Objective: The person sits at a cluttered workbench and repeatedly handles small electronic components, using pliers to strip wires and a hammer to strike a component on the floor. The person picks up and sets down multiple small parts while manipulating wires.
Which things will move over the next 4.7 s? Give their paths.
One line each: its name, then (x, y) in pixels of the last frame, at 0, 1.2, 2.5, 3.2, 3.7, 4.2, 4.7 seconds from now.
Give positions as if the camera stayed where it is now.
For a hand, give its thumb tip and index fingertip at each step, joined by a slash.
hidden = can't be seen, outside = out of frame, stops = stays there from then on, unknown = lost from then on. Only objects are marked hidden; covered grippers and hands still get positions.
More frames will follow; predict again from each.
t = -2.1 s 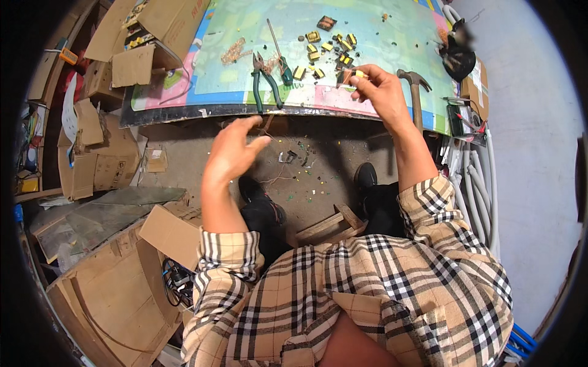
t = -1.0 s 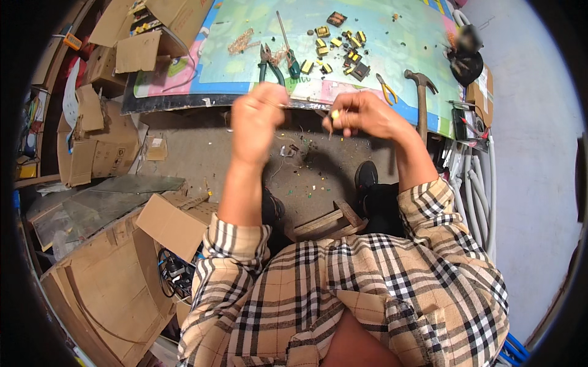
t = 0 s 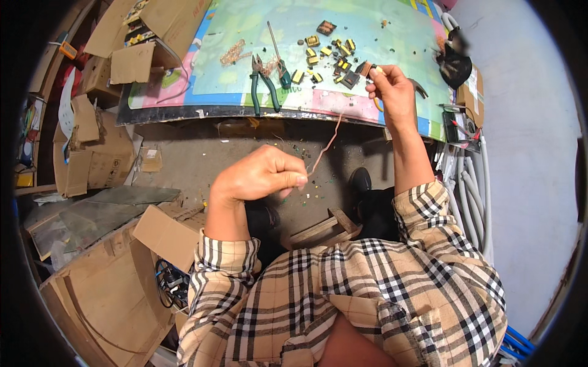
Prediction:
small black and yellow transformer: (368, 70) (328, 156) (335, 89) (345, 83) (352, 87) (344, 124) (368, 78)
long thin copper wire: (331, 141) (287, 128) (309, 115) (336, 128) (308, 125) (268, 111) (349, 146)
left hand: (304, 177)/(297, 178) (261, 103)/(269, 117) (314, 130)/(297, 90) (329, 139)/(324, 148) (291, 138)/(286, 144) (210, 99)/(222, 111) (323, 194)/(315, 203)
right hand: (373, 71)/(372, 71) (335, 152)/(333, 146) (342, 90)/(342, 90) (345, 89)/(345, 91) (361, 85)/(359, 86) (350, 111)/(349, 110) (373, 80)/(380, 79)

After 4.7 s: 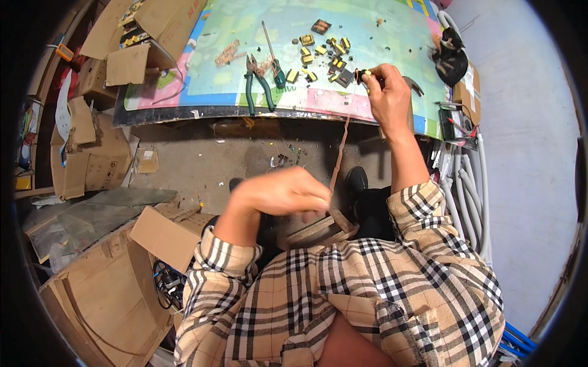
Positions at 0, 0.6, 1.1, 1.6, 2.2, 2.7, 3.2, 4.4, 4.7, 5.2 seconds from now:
small black and yellow transformer: (361, 76) (363, 74) (312, 105) (311, 128) (317, 133) (345, 83) (359, 86) (364, 100) stops
long thin copper wire: (343, 145) (285, 126) (304, 117) (294, 120) (281, 112) (288, 108) (262, 109) (226, 135) (222, 136) (220, 141)
left hand: (317, 194)/(309, 203) (267, 147)/(266, 137) (304, 122)/(306, 122) (283, 113)/(286, 118) (250, 100)/(258, 107) (262, 114)/(267, 121) (222, 104)/(234, 109) (142, 117)/(152, 110) (135, 121)/(148, 114) (154, 109)/(164, 102)
right hand: (367, 78)/(374, 77) (374, 72)/(372, 73) (321, 102)/(316, 100) (313, 128)/(312, 120) (322, 132)/(318, 126) (346, 80)/(346, 79) (359, 84)/(361, 83) (282, 124)/(286, 140) (285, 124)/(290, 138) (282, 133)/(290, 147)

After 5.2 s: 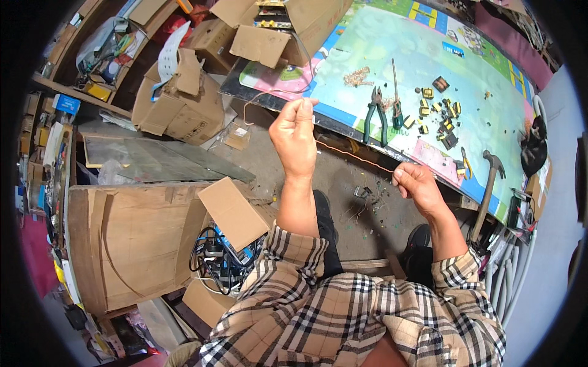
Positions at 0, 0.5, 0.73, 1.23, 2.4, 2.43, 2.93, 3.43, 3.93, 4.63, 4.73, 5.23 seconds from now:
long thin copper wire: (349, 155) (350, 158) (350, 158) (345, 161) (341, 169) (341, 169) (347, 177) (388, 181) (421, 171) (417, 186) stops
left hand: (307, 101)/(315, 100) (315, 104)/(320, 105) (316, 103)/(321, 105) (287, 104)/(304, 105) (276, 113)/(294, 108) (278, 113)/(296, 108) (301, 113)/(310, 97) (387, 140)/(390, 142) (416, 173)/(414, 173) (420, 169)/(419, 176) (420, 170)/(420, 175) (422, 175)/(422, 176)
right hand: (396, 171)/(396, 185) (393, 175)/(394, 188) (393, 176)/(394, 189) (388, 188)/(394, 197) (389, 209)/(396, 212) (389, 209)/(396, 212) (387, 209)/(395, 212) (395, 193)/(396, 186) (429, 170)/(425, 168) (431, 175)/(435, 172) (433, 172)/(438, 170) (431, 170)/(427, 184)

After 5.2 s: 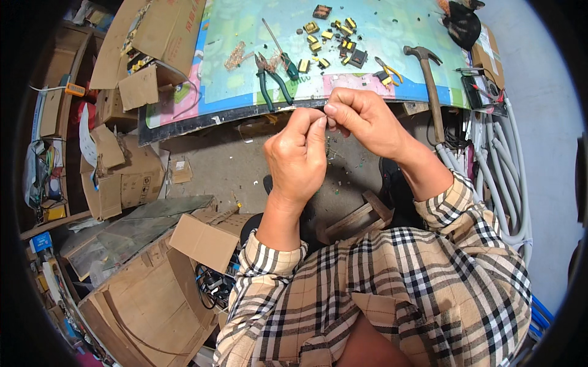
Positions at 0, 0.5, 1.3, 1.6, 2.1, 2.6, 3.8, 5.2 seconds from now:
long thin copper wire: (328, 133) (323, 139) hidden hidden hidden (316, 124) (332, 140) (312, 131)
yellow-handled pliers: (390, 71) (390, 71) (390, 71) (390, 71) (390, 71) (390, 71) (390, 71) (332, 107)
left hand: (321, 118)/(322, 120) (315, 118)/(318, 126) (323, 121)/(318, 127) (330, 111)/(325, 115) (323, 111)/(322, 109) (307, 113)/(313, 121) (326, 123)/(327, 134) (301, 99)/(306, 99)
right hand: (328, 107)/(336, 123) (332, 115)/(333, 113) (332, 122)/(331, 113) (342, 106)/(347, 102) (390, 59)/(394, 62) (330, 107)/(331, 105) (339, 116)/(343, 111) (328, 105)/(325, 108)

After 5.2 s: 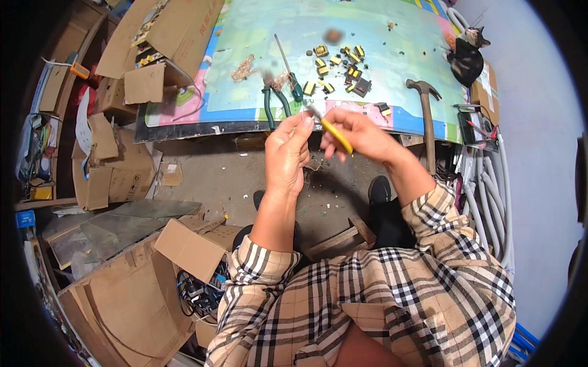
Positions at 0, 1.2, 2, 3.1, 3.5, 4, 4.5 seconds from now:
long thin copper wire: (312, 151) (293, 145) (297, 137) (305, 136) (305, 137) (302, 137) (300, 135)
yellow-handled pliers: (333, 131) (326, 140) (323, 145) (331, 134) (332, 134) (330, 140) (329, 141)
left hand: (306, 121)/(309, 121) (287, 132)/(296, 137) (296, 137)/(297, 145) (306, 136)/(307, 145) (307, 139)/(307, 147) (300, 135)/(305, 137) (299, 137)/(305, 138)
right hand: (329, 129)/(326, 131) (323, 150)/(321, 144) (319, 156)/(327, 151) (326, 143)/(336, 143) (326, 143)/(336, 143) (322, 151)/(327, 152) (321, 153)/(325, 161)

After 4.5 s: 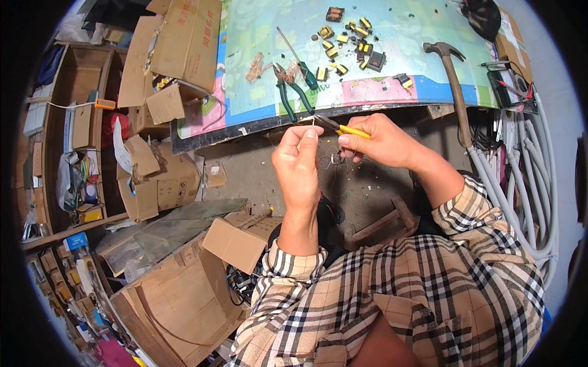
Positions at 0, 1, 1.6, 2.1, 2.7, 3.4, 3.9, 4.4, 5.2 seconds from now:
long thin copper wire: (314, 128) (314, 129) (324, 134) (324, 133) (338, 146) (326, 122) (317, 134) (338, 160) (355, 136)
yellow-handled pliers: (345, 129) (345, 133) (411, 60) (416, 64) (412, 74) stops
left hand: (312, 130)/(320, 130) (314, 129)/(321, 133) (325, 137)/(331, 140) (313, 131)/(326, 127) (328, 126)/(335, 132) (296, 140)/(294, 150) (210, 173)/(212, 171) (330, 147)/(333, 143) (381, 156)/(372, 136)
right hand: (341, 142)/(349, 150) (342, 144)/(353, 138) (400, 49)/(411, 74) (410, 64)/(418, 58) (330, 120)/(331, 122) (410, 51)/(413, 58) (460, 53)/(464, 58) (328, 175)/(314, 134) (365, 87)/(369, 97)

